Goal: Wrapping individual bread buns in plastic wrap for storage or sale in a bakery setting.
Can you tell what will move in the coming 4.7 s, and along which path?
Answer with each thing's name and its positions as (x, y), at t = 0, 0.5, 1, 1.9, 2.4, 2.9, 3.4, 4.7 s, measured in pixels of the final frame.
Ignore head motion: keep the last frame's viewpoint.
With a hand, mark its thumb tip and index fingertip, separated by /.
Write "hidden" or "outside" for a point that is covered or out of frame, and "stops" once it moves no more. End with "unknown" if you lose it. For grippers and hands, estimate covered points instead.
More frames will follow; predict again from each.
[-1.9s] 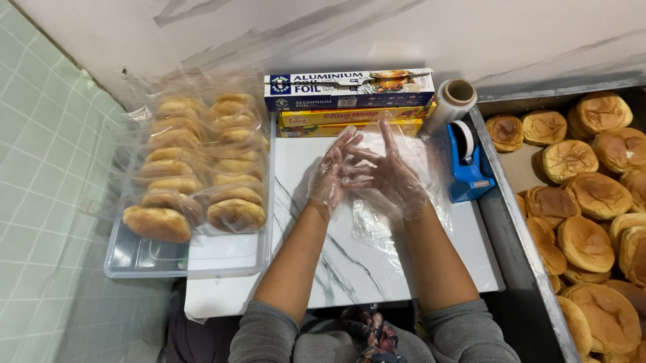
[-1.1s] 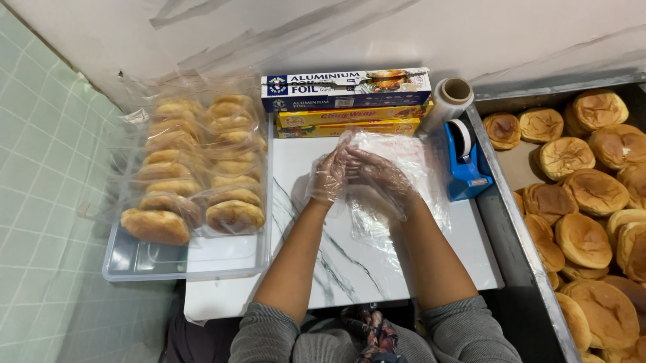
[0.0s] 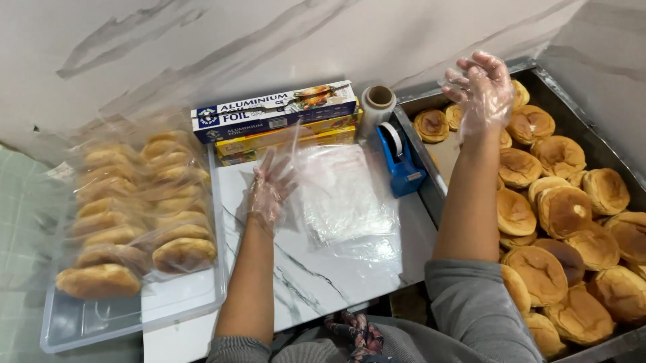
right hand: (471, 70)/(475, 59) (424, 144)/(425, 134) (418, 143)/(426, 135) (417, 149)/(410, 142) (431, 146)/(419, 130) (413, 134)/(433, 138) (411, 129)/(431, 132) (350, 131)/(369, 108)

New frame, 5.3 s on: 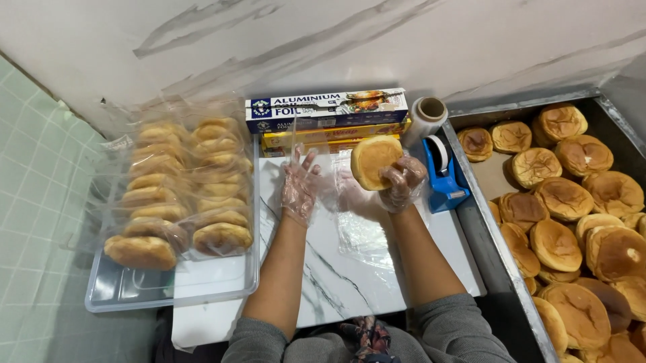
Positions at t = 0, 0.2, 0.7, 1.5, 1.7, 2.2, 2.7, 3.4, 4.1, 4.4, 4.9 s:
round golden bread bun: (376, 161) (373, 163) (356, 163) (371, 151) (359, 165) (360, 170) stops
left hand: (285, 163)/(298, 146) (284, 165)/(297, 147) (300, 149)/(318, 143) (273, 164)/(285, 150) stops
right hand: (378, 172)/(385, 170) (371, 177)/(385, 172) (359, 173)/(370, 170) (374, 163)/(378, 143) (363, 167)/(362, 161) (381, 161)/(384, 163) (353, 190)/(358, 184) (427, 139)/(435, 145) (438, 93)/(430, 70) (424, 99)/(446, 72) (359, 177)/(381, 150)

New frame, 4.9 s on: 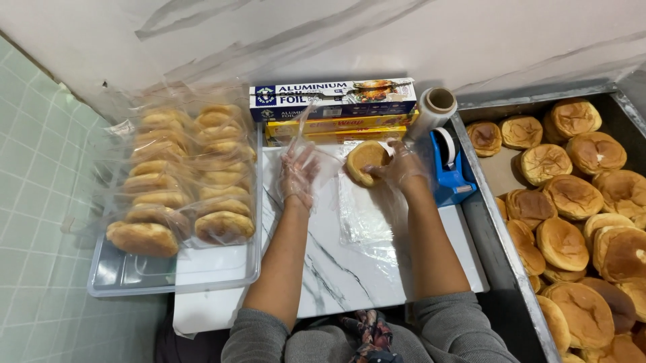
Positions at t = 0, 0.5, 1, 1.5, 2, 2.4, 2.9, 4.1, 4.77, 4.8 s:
round golden bread bun: (367, 163) (376, 151) (381, 151) (384, 147) (386, 132) (383, 138) (386, 145) (385, 159) (404, 131) (404, 131)
right hand: (365, 170)/(389, 143) (378, 154)/(384, 136) (373, 155)/(385, 159) (395, 158)/(390, 146) (396, 144)/(402, 125) (376, 160)/(400, 121) (396, 136)/(395, 139) (380, 175)/(389, 171) (409, 136)/(429, 119) (411, 136)/(432, 118)

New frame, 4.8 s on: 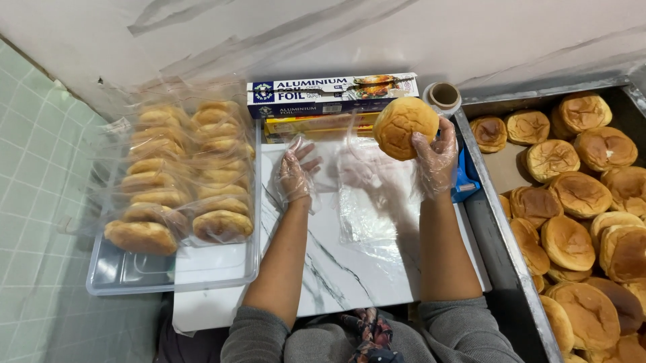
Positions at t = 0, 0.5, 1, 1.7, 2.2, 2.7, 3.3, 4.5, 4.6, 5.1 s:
round golden bread bun: (406, 128) (379, 155) (361, 156) (357, 152) (359, 144) (353, 140) (357, 136) (352, 139) (357, 138) (346, 152)
clear plastic bag: (319, 153) (328, 153) (346, 162) (349, 157) (351, 151) (354, 144) (357, 140) (354, 140) (355, 140) (350, 153)
left hand: (285, 151)/(295, 138) (297, 149)/(309, 138) (333, 161)/(320, 134) (314, 151)/(315, 137) (287, 159)/(316, 129) (337, 164)/(324, 145) (341, 165)/(324, 137) (352, 180)/(337, 152) (352, 180)/(325, 132) (344, 178)/(331, 150)
right hand: (414, 132)/(435, 114) (387, 157)/(397, 132) (374, 164)/(378, 139) (369, 155)/(370, 135) (370, 147)/(370, 130) (366, 150)/(370, 133) (365, 152)/(367, 133) (363, 155)/(369, 129) (368, 153)/(375, 123) (360, 161)/(366, 139)

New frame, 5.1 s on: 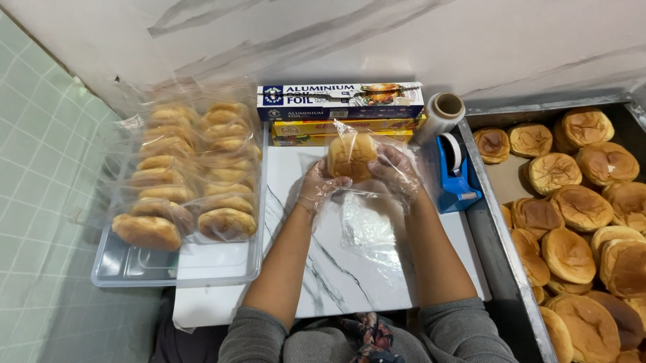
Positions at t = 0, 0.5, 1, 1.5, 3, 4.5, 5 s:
round golden bread bun: (352, 157) (350, 158) (353, 169) (328, 152) (356, 165) (348, 177) (348, 179)
clear plastic bag: (356, 158) (357, 161) (359, 169) (346, 143) (357, 160) (349, 169) (348, 172)
left hand: (350, 182)/(338, 155) (351, 184)/(339, 156) (356, 192)/(348, 168) (337, 158)/(326, 145) (326, 158)/(330, 164) (313, 156)/(323, 162) (310, 151)/(319, 163)
right hand: (367, 166)/(373, 145) (368, 170)/(372, 144) (369, 173)/(373, 161) (382, 162)/(389, 139) (369, 159)/(376, 145) (378, 150)/(375, 156) (382, 148)/(378, 154)

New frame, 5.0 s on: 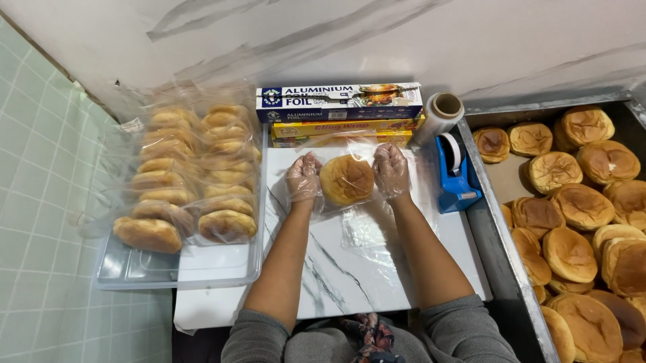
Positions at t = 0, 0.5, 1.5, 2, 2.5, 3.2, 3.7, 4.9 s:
round golden bread bun: (347, 179) (350, 181) (365, 154) (359, 166) (362, 166) (362, 174) (337, 159) (348, 168)
clear plastic bag: (347, 172) (355, 172) (373, 150) (365, 160) (366, 159) (363, 167) (334, 148) (348, 158)
left hand: (309, 152)/(319, 164) (294, 150)/(330, 157) (322, 157)/(322, 155) (324, 157)/(324, 164) (296, 151)/(313, 166) (346, 188)/(341, 161) (337, 166)/(328, 156) (347, 177)/(339, 165)
right hand: (381, 149)/(377, 154) (361, 164)/(361, 164) (382, 141)/(384, 143) (373, 156)/(375, 154) (381, 154)/(382, 155) (377, 159)/(381, 160) (375, 169)/(376, 167) (384, 174)/(380, 159)

